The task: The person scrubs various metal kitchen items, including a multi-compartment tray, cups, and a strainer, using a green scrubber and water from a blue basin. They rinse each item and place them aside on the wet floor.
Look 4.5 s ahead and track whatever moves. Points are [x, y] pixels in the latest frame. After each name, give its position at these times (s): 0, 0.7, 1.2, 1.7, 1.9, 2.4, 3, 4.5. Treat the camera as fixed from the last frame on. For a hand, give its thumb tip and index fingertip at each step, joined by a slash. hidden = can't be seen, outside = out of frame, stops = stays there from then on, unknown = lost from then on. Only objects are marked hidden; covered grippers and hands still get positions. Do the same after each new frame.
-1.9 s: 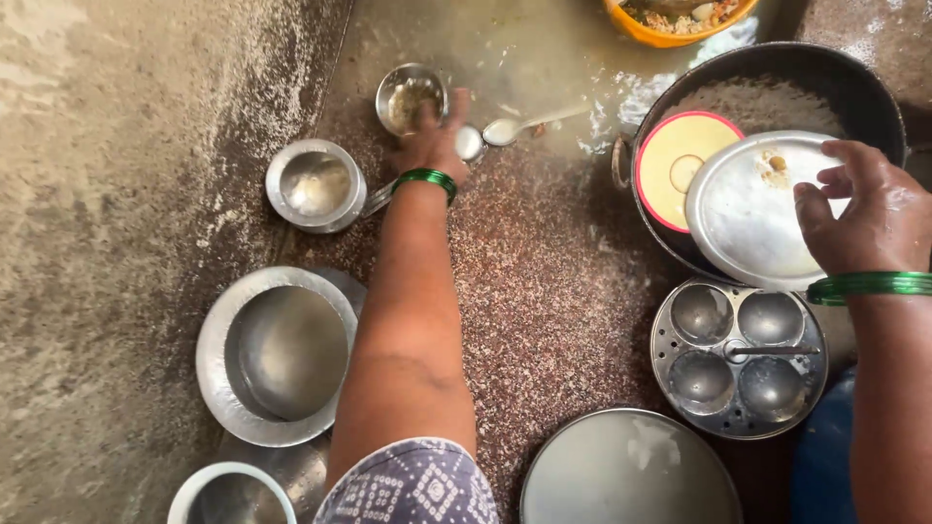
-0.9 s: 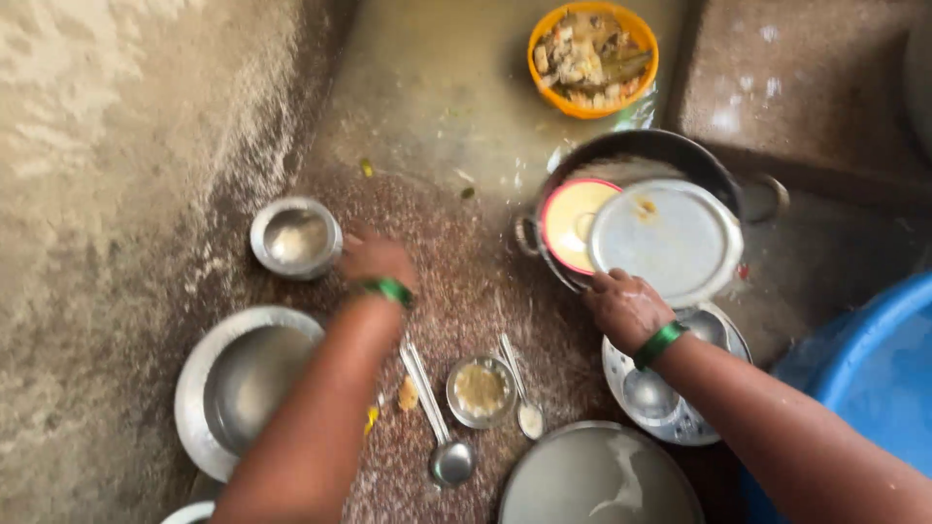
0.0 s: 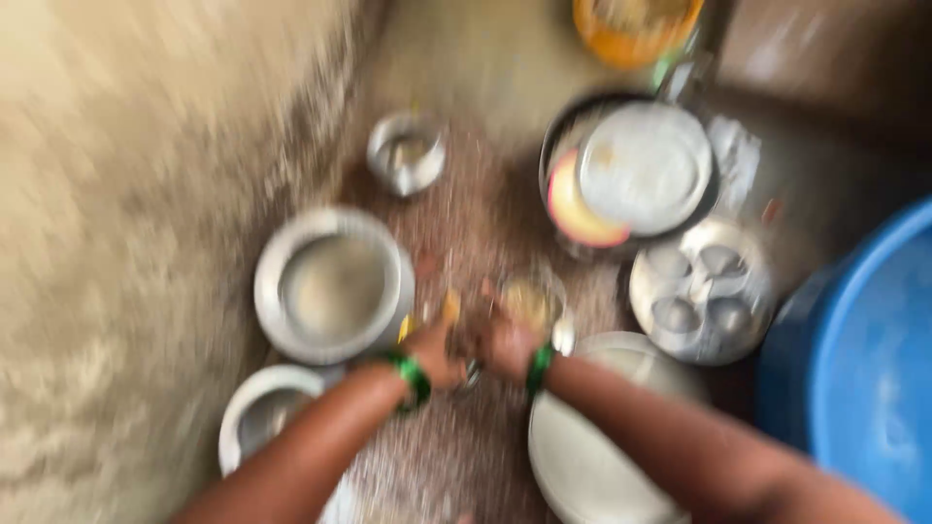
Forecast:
steel ladle: [469, 357] [669, 166] [741, 246] [763, 243] [740, 251] [653, 159] [689, 149] [694, 191]
yellow wrapper: [406, 329] hidden hidden [387, 387] [427, 353] [572, 226] [534, 222] [534, 222]
tan food scrap: [450, 306] [541, 194] [617, 100] hidden hidden hidden hidden hidden
left hand: [472, 363]/[451, 290] [470, 320]/[476, 308] [590, 190]/[571, 128] [412, 402]/[417, 379] [430, 407]/[428, 395] [534, 247]/[521, 234] [508, 296]/[477, 250] [513, 263]/[517, 228]
right hand: [475, 349]/[459, 336] [678, 174]/[673, 177] [757, 272]/[746, 268] [773, 269]/[763, 265] [745, 279]/[736, 270] [644, 207]/[650, 202] [693, 183]/[687, 178] [684, 212]/[679, 207]

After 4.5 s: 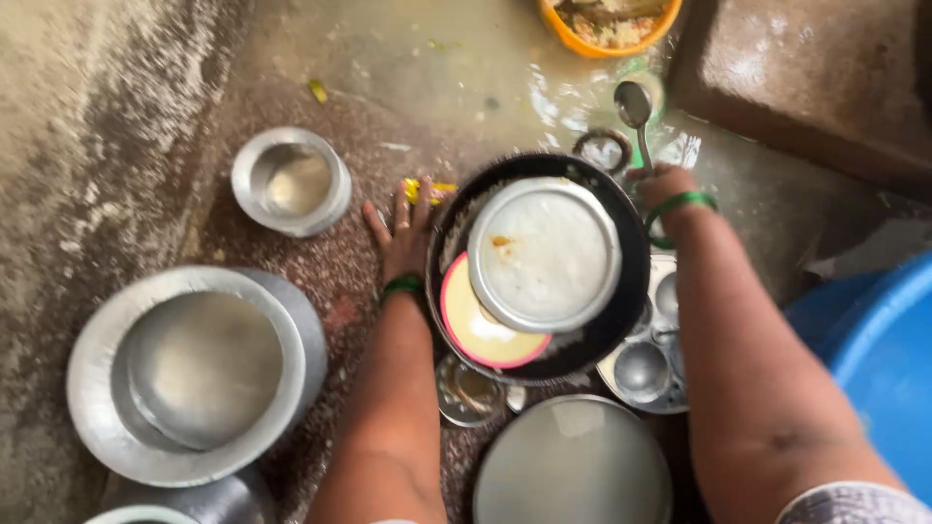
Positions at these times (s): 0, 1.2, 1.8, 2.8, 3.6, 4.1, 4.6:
steel ladle: [642, 146] hidden [611, 271] outside outside outside [420, 265]
left hand: [444, 233]/[447, 192] [348, 474]/[336, 420] [379, 291]/[365, 260] [434, 280]/[403, 237] [433, 280]/[400, 240] [426, 279]/[395, 244] [417, 268]/[396, 230]
right hand: [631, 170]/[626, 163] [661, 436]/[655, 400] [651, 317]/[637, 289] outside outside outside [483, 296]/[456, 263]

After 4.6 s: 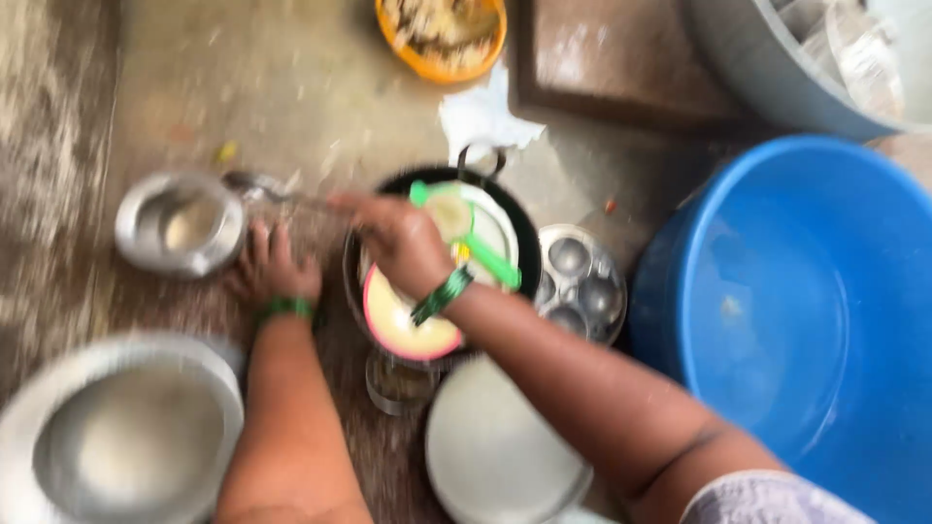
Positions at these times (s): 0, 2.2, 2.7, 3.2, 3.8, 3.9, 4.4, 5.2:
steel ladle: [299, 199] [344, 508] [373, 465] [362, 469] [414, 498] [374, 519] [387, 504] [403, 485]
small steel spoon: hidden [415, 482] [415, 482] [415, 482] [415, 482] [413, 479] [403, 465] outside
left hand: [314, 243]/[285, 212] [318, 496]/[320, 464] [345, 450]/[352, 424] [326, 460]/[339, 428] [373, 465]/[381, 429] [353, 487]/[362, 445] [404, 434]/[419, 452] [384, 448]/[394, 430]

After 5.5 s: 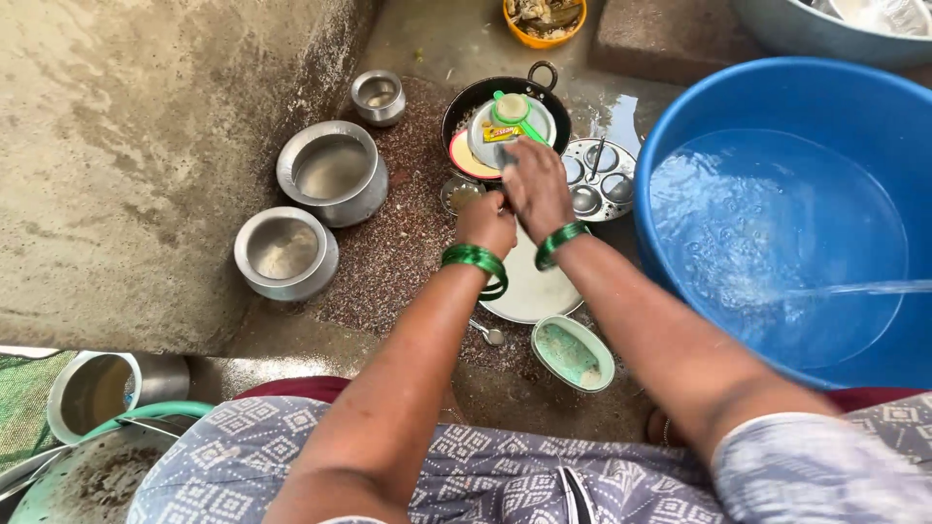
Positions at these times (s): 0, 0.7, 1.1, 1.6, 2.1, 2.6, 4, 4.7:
small steel bowl: [462, 196] [462, 196] [462, 196] [462, 196] [462, 196] [462, 196] [421, 169] [449, 174]
steel ladle: [504, 182] [512, 246] [571, 256] [574, 273] stops
small steel spoon: [484, 330] [484, 330] [472, 319] [462, 309] hidden hidden [530, 267] [530, 267]
dark green scrubber: [508, 156] [554, 221] [571, 246] [561, 345] [560, 346] [546, 228] [565, 355] [572, 369]
left hand: [507, 210]/[512, 206] [505, 256]/[495, 239] [503, 316]/[512, 296] [495, 344]/[491, 334] [494, 342]/[499, 337] [538, 254]/[548, 257] [401, 173]/[405, 179] [364, 174]/[355, 175]
right hand: [521, 161]/[517, 142] [528, 225]/[528, 230] [568, 233]/[570, 231] [584, 376]/[572, 358] [578, 360]/[574, 352] [550, 231]/[545, 221] [582, 374]/[583, 375] [589, 393]/[568, 369]

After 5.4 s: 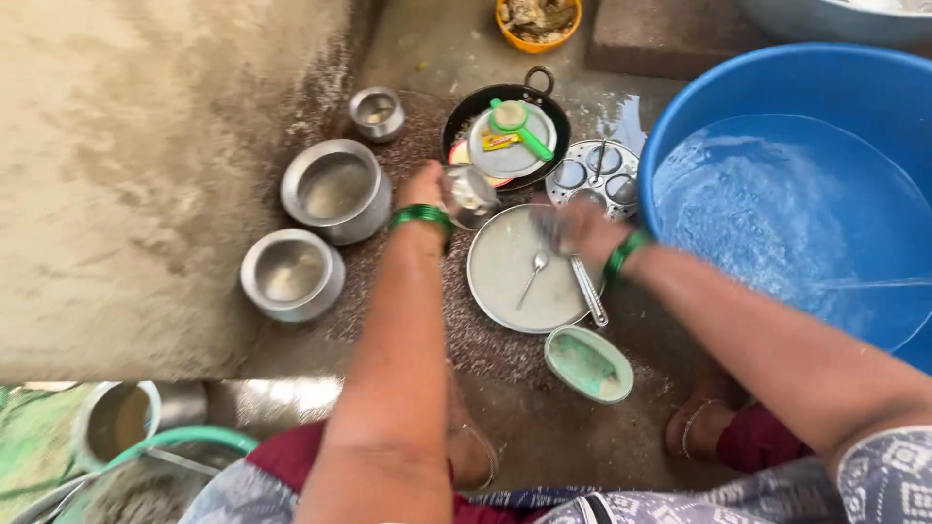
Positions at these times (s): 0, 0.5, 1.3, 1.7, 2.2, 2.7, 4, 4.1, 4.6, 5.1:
small steel bowl: [469, 195] [486, 200] [518, 260] [501, 281] [508, 289] stops
black wok: [505, 137] [505, 137] [505, 137] [505, 137] [505, 137] [505, 137] [490, 141] [489, 143] [437, 201] [431, 208]
round aluminium plate: [511, 140] [511, 140] [511, 140] [511, 140] [511, 140] [511, 140] [511, 140] [511, 140] [511, 140] [446, 203]
dark green scrubber: [548, 226] [495, 194] [514, 283] [549, 343] [551, 393] [568, 390] [528, 263] [539, 260] [572, 354] [571, 369]
left hand: [428, 164]/[439, 170] [463, 184]/[483, 196] [519, 235]/[532, 242] [489, 268]/[487, 258] [493, 227]/[485, 220] [478, 237]/[476, 233] [488, 206]/[489, 197] [481, 208]/[484, 206] [440, 237]/[427, 247] [428, 241]/[422, 254]
right hand: [543, 238]/[542, 238] [498, 207]/[500, 179] [511, 301]/[496, 277] [560, 340]/[562, 339] [570, 405]/[562, 397] [588, 404]/[576, 396] [534, 274]/[539, 257] [538, 274]/[546, 257] [586, 356]/[580, 353] [593, 388]/[574, 376]

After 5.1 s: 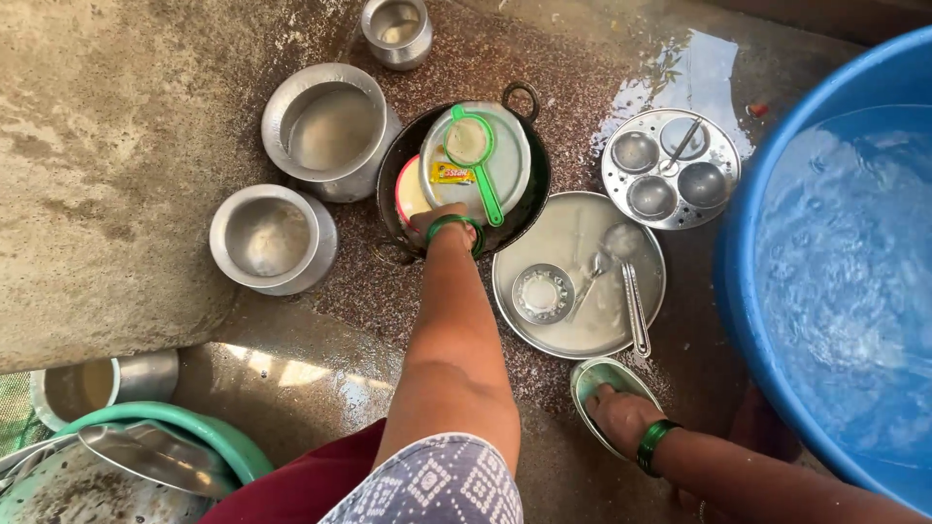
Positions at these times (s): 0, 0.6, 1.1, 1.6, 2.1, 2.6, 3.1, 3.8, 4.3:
round aluminium plate: [475, 163] [414, 178] [492, 264] [535, 364] [546, 341] [482, 294] [486, 260] [505, 365] [521, 341]
dark green scrubber: [596, 390] [577, 369] [583, 263] [524, 260] [568, 252] [575, 250] [582, 248] [496, 311] [536, 282]
left hand: [448, 205]/[441, 217] [461, 162]/[452, 140] [448, 292]/[441, 219] [503, 365]/[499, 291] [510, 323]/[507, 294] [403, 268]/[407, 235] [399, 240]/[425, 222] [451, 270]/[463, 265] [478, 269]/[481, 269]
right hand: [618, 420]/[597, 398] [597, 407]/[584, 389] [583, 304]/[577, 255] [504, 211]/[519, 222] [537, 204]/[547, 212] [450, 290]/[459, 220] [570, 211]/[534, 224] [494, 263]/[482, 224] [527, 249]/[525, 229]

